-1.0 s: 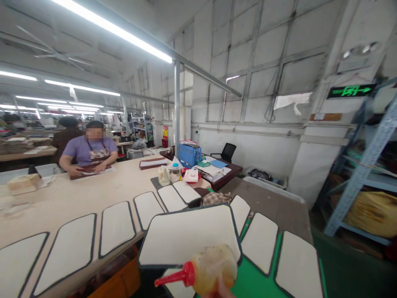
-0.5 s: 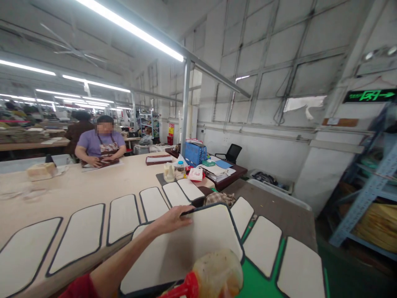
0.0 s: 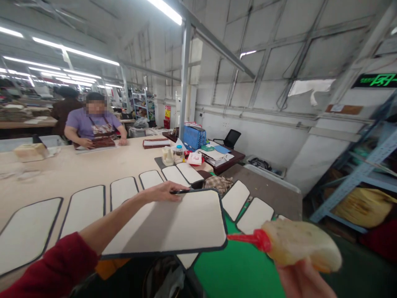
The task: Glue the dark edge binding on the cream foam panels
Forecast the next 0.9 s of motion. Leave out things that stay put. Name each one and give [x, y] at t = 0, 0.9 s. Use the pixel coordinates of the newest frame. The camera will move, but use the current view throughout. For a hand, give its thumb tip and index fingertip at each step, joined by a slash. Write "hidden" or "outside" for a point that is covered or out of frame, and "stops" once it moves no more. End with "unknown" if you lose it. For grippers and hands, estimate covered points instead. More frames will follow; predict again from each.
cream foam panel with dark edge binding: [169, 223] [163, 243]
glue squeeze bottle with red nozzle: [295, 243] [283, 228]
left hand: [184, 201]/[191, 193] [172, 209]/[185, 202]
right hand: [298, 247]/[296, 228] [286, 240]/[281, 211]

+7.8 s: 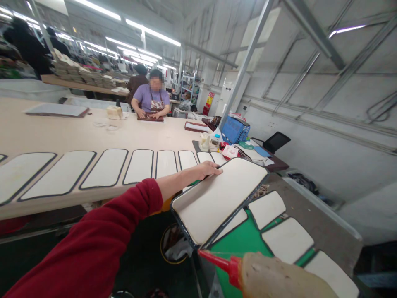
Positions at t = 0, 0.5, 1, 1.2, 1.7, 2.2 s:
cream foam panel with dark edge binding: [218, 199] [220, 207] [212, 213] [213, 216] [210, 217] [205, 215]
glue squeeze bottle with red nozzle: hidden [306, 215] [269, 246] [302, 230] [272, 227] hidden
left hand: [229, 175]/[225, 173] [233, 179]/[231, 174] [226, 185]/[225, 182] [228, 187]/[226, 184] [226, 191]/[224, 187] [219, 191]/[217, 189]

